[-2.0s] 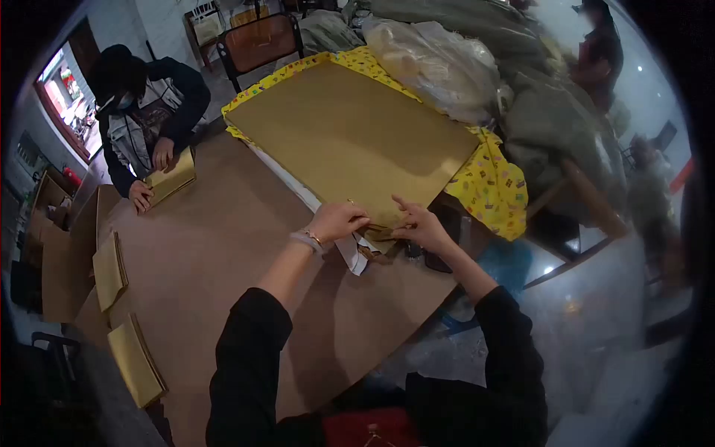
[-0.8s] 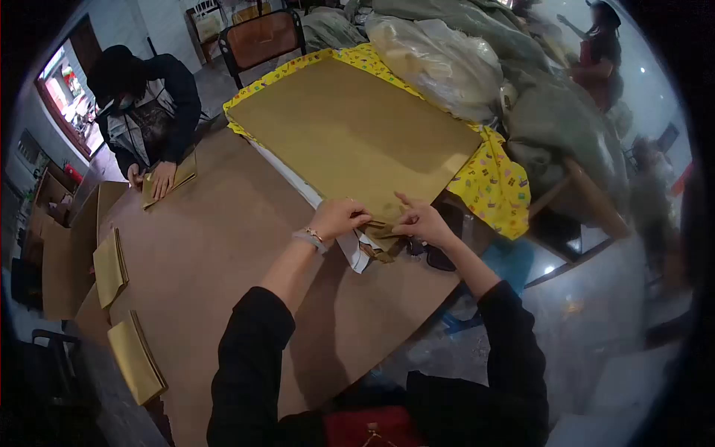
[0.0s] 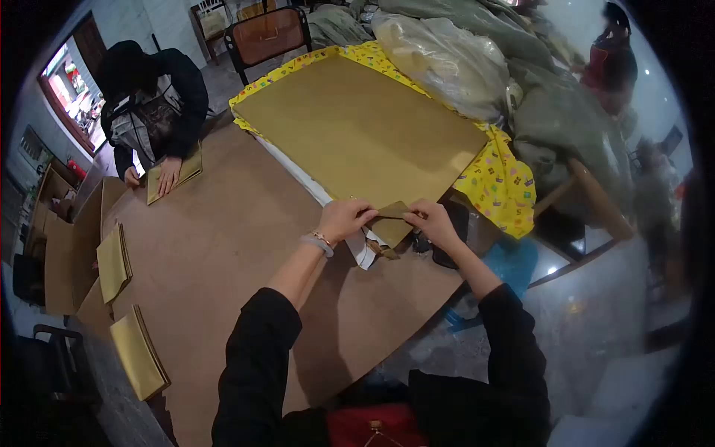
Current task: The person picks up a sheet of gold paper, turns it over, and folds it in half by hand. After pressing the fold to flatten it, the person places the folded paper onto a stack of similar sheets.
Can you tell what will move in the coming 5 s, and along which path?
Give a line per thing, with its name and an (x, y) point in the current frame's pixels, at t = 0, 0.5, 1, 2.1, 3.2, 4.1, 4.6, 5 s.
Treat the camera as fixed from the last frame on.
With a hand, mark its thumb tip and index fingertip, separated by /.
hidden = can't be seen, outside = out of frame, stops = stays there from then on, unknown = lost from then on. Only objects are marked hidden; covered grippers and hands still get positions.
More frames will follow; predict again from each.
large gold paper sheet: (359, 134) (361, 132) (384, 119) hidden (196, 291) (218, 290) (223, 303) (236, 330)
left hand: (375, 214)/(370, 211) (382, 203)/(379, 201) (348, 154)/(339, 145) unknown
right hand: (405, 219)/(409, 212) (403, 208)/(406, 198) (441, 216)/(487, 191) unknown

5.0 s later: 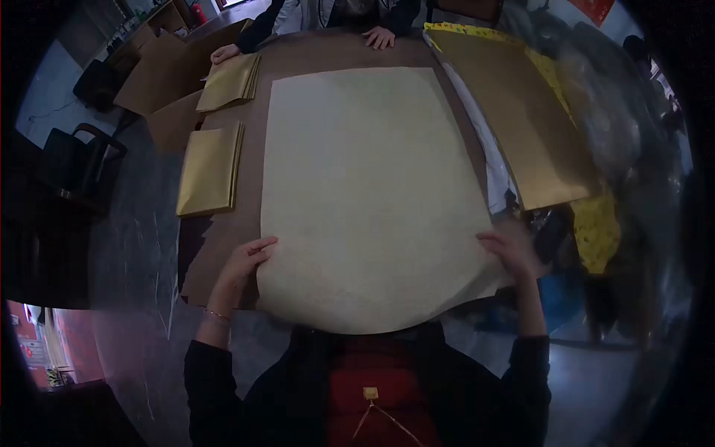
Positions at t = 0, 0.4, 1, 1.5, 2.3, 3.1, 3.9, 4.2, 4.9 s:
large gold paper sheet: (369, 190) (364, 219) (358, 211) (363, 175) (361, 231) (360, 236) (359, 234) (353, 235) (349, 236)
left hand: (272, 252)/(277, 240) (252, 301)/(266, 289) (252, 271)/(253, 261) (246, 228)/(257, 231) (250, 278)/(253, 288) (249, 290)/(247, 301) (249, 289)/(247, 300) (251, 291)/(249, 300) (256, 289)/(253, 298)
right hand: (483, 243)/(478, 235) (498, 279)/(483, 278) (519, 230)/(514, 224) (494, 195)/(484, 209) (478, 243)/(484, 253) (470, 238)/(476, 246) stops

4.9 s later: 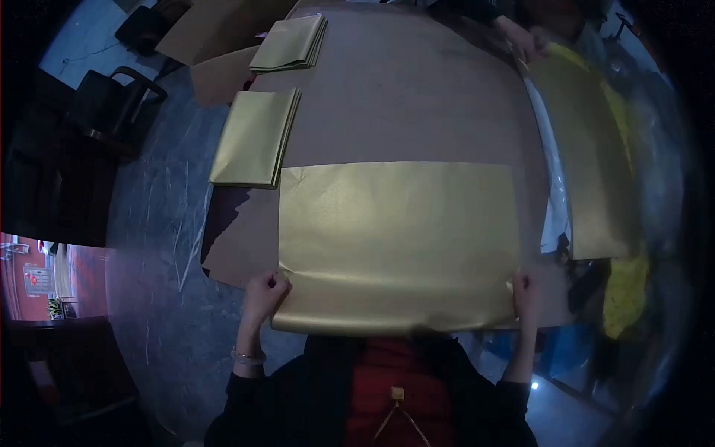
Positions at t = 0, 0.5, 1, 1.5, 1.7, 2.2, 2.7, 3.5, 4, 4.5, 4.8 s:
large gold paper sheet: (398, 244) (406, 247) (422, 243) (424, 248) (419, 249) (405, 246) (417, 256) (415, 257) (399, 249) (412, 257) (411, 253)
left hand: (286, 280)/(281, 287) (286, 281)/(278, 286) (289, 260)/(285, 242) (313, 275)/(319, 245) (318, 273)/(323, 243) (317, 273)/(329, 236) (317, 271)/(330, 235) (321, 273)/(330, 235) (321, 272)/(327, 242) stops
right hand: (516, 273)/(520, 283) (514, 274)/(518, 281) (513, 275)/(515, 280) (513, 267)/(523, 269) (435, 229)/(445, 222) (447, 229)/(455, 205) (507, 264)/(520, 241) (510, 295)/(521, 275) (513, 274)/(515, 288) (511, 274)/(515, 284) (509, 228)/(512, 236)

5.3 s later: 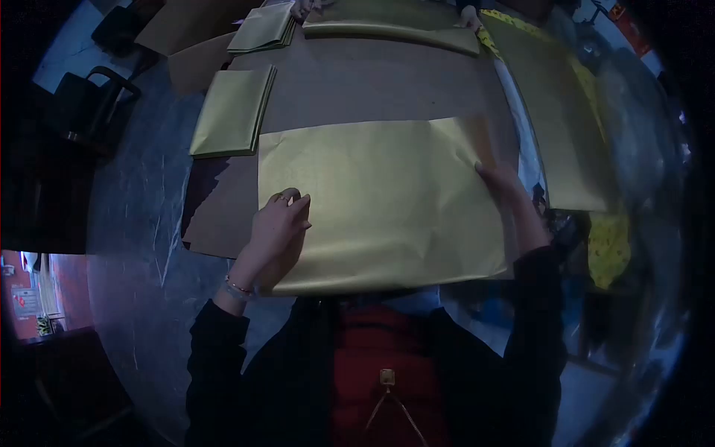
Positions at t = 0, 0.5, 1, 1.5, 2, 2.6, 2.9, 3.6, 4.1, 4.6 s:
large gold paper sheet: (382, 203) (393, 196) (397, 189) stops
left hand: (306, 227)/(307, 197) (324, 212)/(325, 185) (327, 206)/(328, 179) stops
right hand: (474, 165)/(475, 173) (486, 157)/(487, 168) (490, 157)/(499, 154) (493, 164)/(502, 149) (465, 173)/(472, 155) (433, 191)/(438, 169) unknown

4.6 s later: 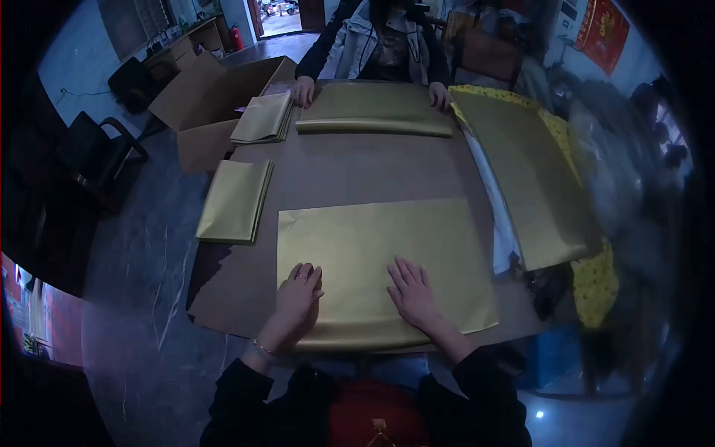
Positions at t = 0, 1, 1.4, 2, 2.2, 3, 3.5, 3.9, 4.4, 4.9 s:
large gold paper sheet: (382, 274) (380, 277) (377, 279) (375, 276) (376, 276) (383, 274) (389, 272) (398, 277) (398, 278) (385, 278)
left hand: (320, 296)/(318, 270) (416, 302)/(406, 279) (374, 321)/(362, 293) (337, 324)/(319, 297) (337, 325)/(320, 298) (369, 315)/(357, 285) unknown
right hand: (390, 290)/(393, 265) (409, 293)/(409, 266) (404, 292)/(410, 265) (405, 292)/(410, 266) (406, 293)/(411, 267) (404, 293)/(410, 267) (404, 293)/(411, 267) (346, 319)/(350, 291) (460, 312)/(470, 287) (462, 302)/(467, 278)

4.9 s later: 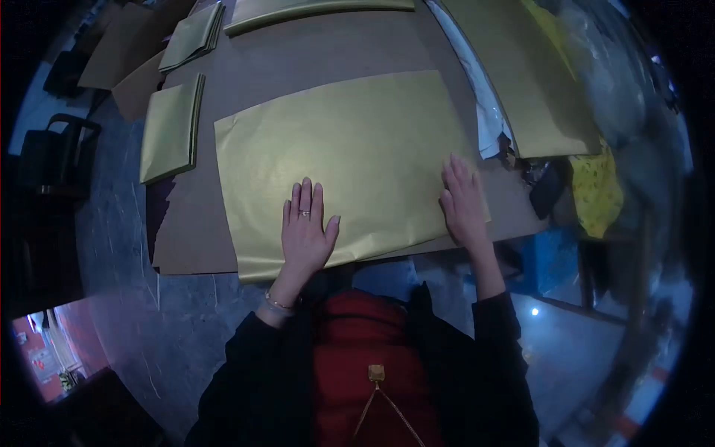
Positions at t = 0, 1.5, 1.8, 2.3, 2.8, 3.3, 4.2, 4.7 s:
large gold paper sheet: (344, 170) (331, 174) (328, 174) (320, 176) (324, 174) (320, 166) (320, 164) (329, 157)
left hand: (335, 217)/(317, 185) (341, 235)/(316, 207) (287, 244)/(263, 220) (248, 277)/(246, 271) (304, 263)/(323, 269) (285, 252)/(297, 257) (392, 250)/(391, 214) (370, 238)/(367, 203)

